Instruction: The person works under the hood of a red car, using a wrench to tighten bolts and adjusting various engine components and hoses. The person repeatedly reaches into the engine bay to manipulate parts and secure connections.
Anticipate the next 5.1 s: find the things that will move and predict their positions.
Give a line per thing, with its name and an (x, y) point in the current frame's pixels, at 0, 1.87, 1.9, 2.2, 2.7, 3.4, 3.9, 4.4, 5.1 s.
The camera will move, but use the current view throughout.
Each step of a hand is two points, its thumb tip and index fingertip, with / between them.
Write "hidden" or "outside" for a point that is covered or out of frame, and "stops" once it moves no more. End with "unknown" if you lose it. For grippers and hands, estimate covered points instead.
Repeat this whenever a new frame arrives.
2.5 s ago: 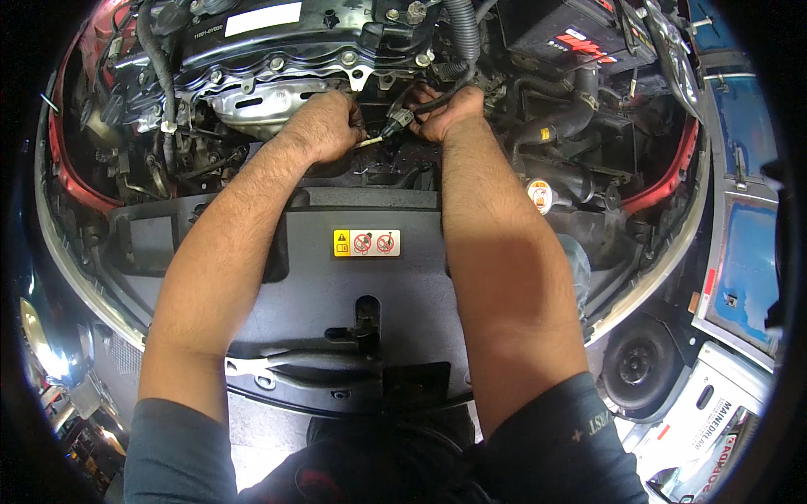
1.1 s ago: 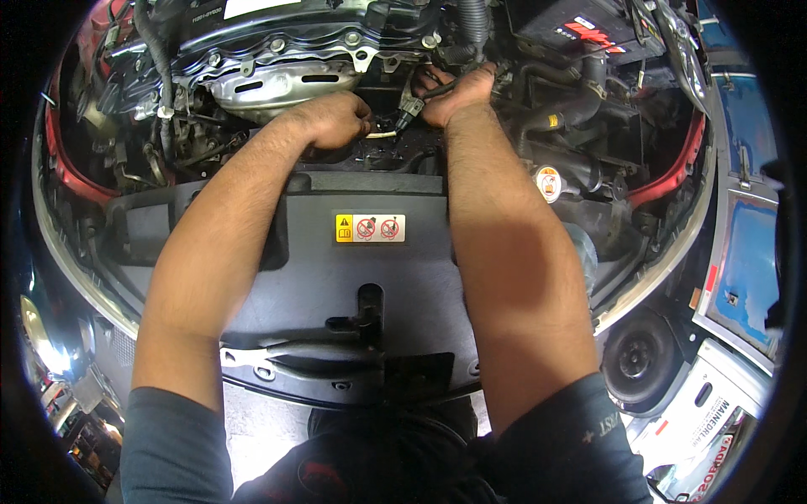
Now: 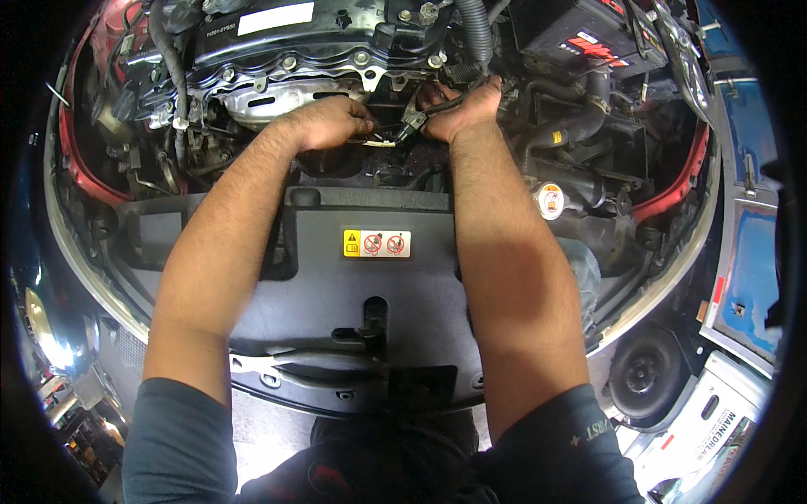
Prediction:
sensor cable with grey connector: (412, 122) (413, 133) (413, 130) (411, 111) (405, 110) (401, 122) (391, 114) (389, 112) (405, 123)
small dark bolt: hidden hidden hidden hidden outside hidden hidden hidden (606, 123)
left hand: (372, 128)/(368, 123) (354, 153)/(360, 148) (353, 154)/(360, 149) (357, 146)/(345, 150) (356, 135)/(355, 135) (364, 123)/(374, 119) (355, 118)/(352, 117) (357, 122)/(352, 122) (362, 139)/(366, 136)

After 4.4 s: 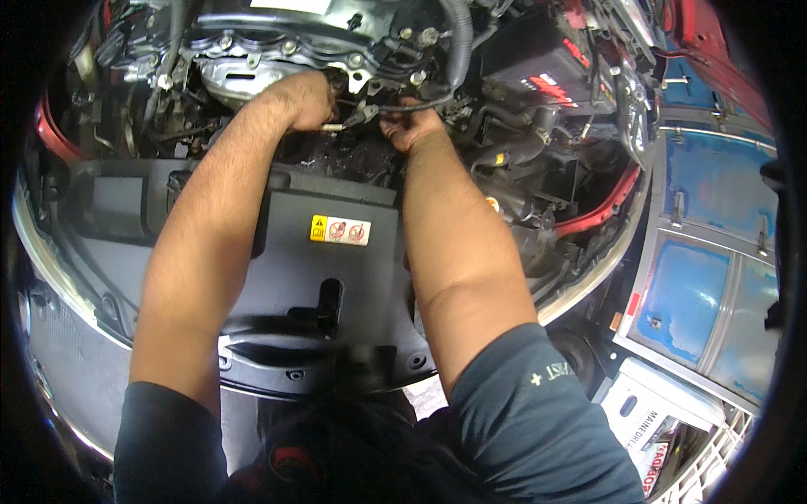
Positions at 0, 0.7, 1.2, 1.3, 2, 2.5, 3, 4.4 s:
sensor cable with grey connector: (363, 113) (375, 125) (385, 124) stops
small dark bolt: hidden (546, 153) (611, 15) (614, 14) hidden hidden hidden hidden
small silver bolt: hidden hidden hidden hidden hidden (641, 96) (692, 178) hidden
left hand: (324, 115)/(318, 112) (324, 131)/(326, 128) (299, 151)/(293, 143) (294, 150)/(290, 140) (288, 153)/(288, 147) (282, 158)/(283, 147) (304, 147)/(304, 138) (326, 132)/(328, 128)
right hand: (403, 94)/(394, 98) (548, 152)/(542, 157) (610, 15)/(605, 17) (612, 14)/(607, 14) (624, 92)/(622, 91) (634, 98)/(640, 93) (694, 189)/(694, 173) (406, 129)/(400, 122)

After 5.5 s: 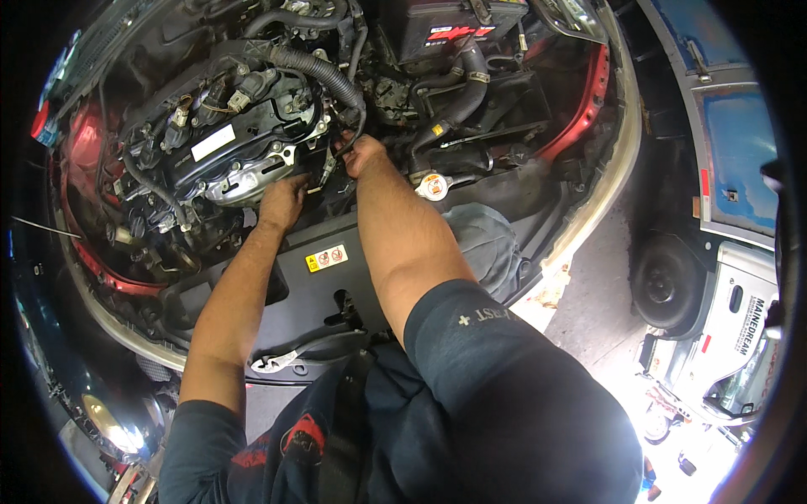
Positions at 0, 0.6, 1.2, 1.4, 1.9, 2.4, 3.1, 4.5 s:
left hand: (302, 187)/(308, 175) (305, 181)/(300, 175) (294, 192)/(289, 178) (293, 190)/(292, 179) (290, 190)/(285, 182) (230, 272)/(218, 261) stops
right hand: (349, 135)/(343, 134) (352, 134)/(346, 127) (349, 131)/(346, 131) (352, 130)/(348, 132) (358, 125)/(346, 127) (356, 124)/(338, 128) (358, 125)/(341, 125) (363, 121)/(342, 122)

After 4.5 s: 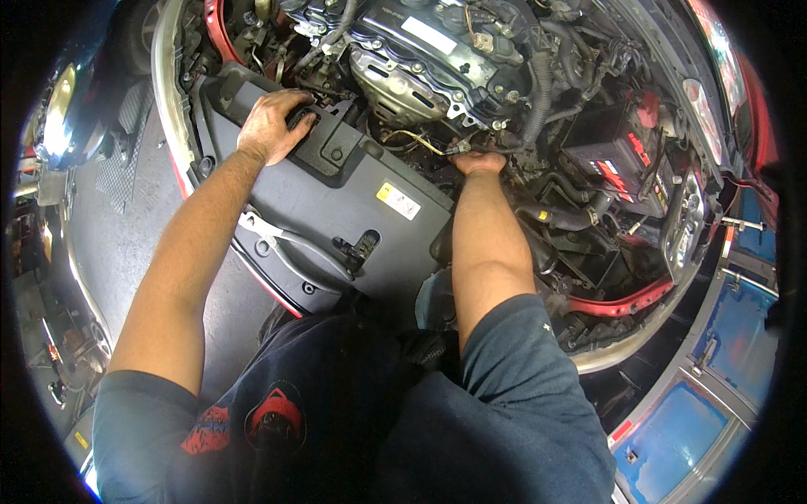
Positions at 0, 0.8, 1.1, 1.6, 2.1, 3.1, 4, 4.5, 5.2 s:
left hand: (311, 116)/(307, 97) (310, 117)/(306, 97) (310, 117)/(306, 98) (310, 118)/(306, 97) (310, 117)/(305, 97) (309, 117)/(305, 97) (435, 145)/(427, 130) (422, 140)/(420, 127) (418, 137)/(417, 132)
right hand: (492, 147)/(478, 130) (492, 145)/(481, 130) (491, 144)/(479, 130) (491, 139)/(479, 122) (491, 144)/(481, 130) (492, 145)/(480, 130) (477, 142)/(471, 135) stops

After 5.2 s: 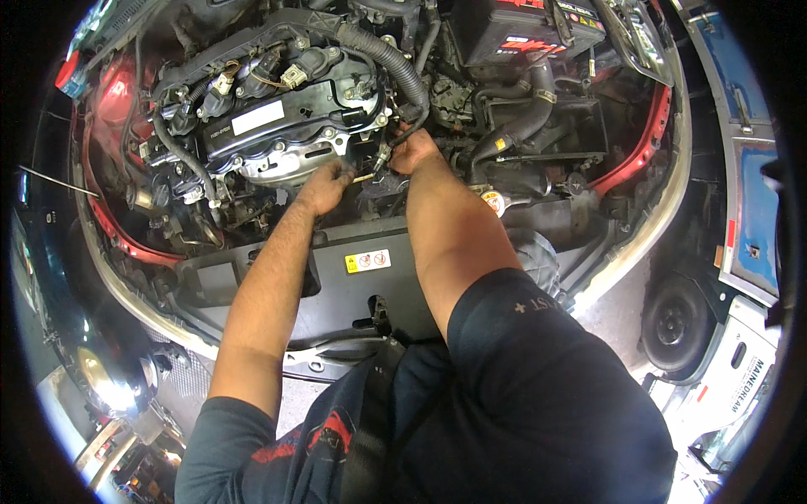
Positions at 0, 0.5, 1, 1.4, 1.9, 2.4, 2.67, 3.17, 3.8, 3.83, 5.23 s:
left hand: (349, 177)/(346, 172) (348, 174)/(343, 170) (349, 172)/(341, 170) (347, 173)/(340, 169) (302, 182)/(305, 180) (316, 186)/(310, 176) (316, 184)/(310, 174) (326, 194)/(319, 184) (333, 197)/(330, 182) (334, 198)/(331, 182) (374, 195)/(354, 170)
right hand: (402, 123)/(392, 121) (406, 119)/(393, 120) (405, 124)/(392, 127) (405, 121)/(392, 117) (407, 121)/(395, 117) (405, 121)/(395, 118) (404, 122)/(393, 120) (406, 120)/(394, 119) (425, 213)/(427, 182) (436, 232)/(437, 199) (476, 292)/(472, 276)

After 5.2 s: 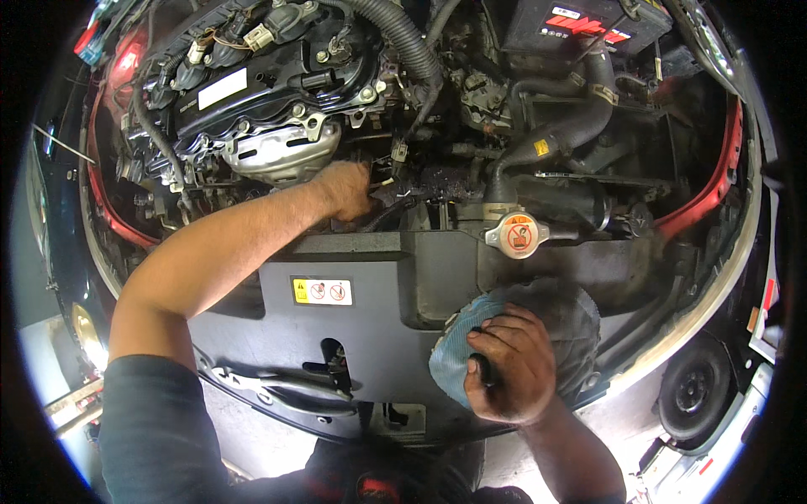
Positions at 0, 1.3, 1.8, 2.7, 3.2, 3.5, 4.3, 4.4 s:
left hand: (374, 205)/(357, 172) (383, 167)/(389, 167) (388, 167)/(392, 172) (371, 189)/(363, 184) (381, 177)/(377, 179) (366, 174)/(375, 171) (310, 206)/(321, 197) (314, 208)/(326, 197)

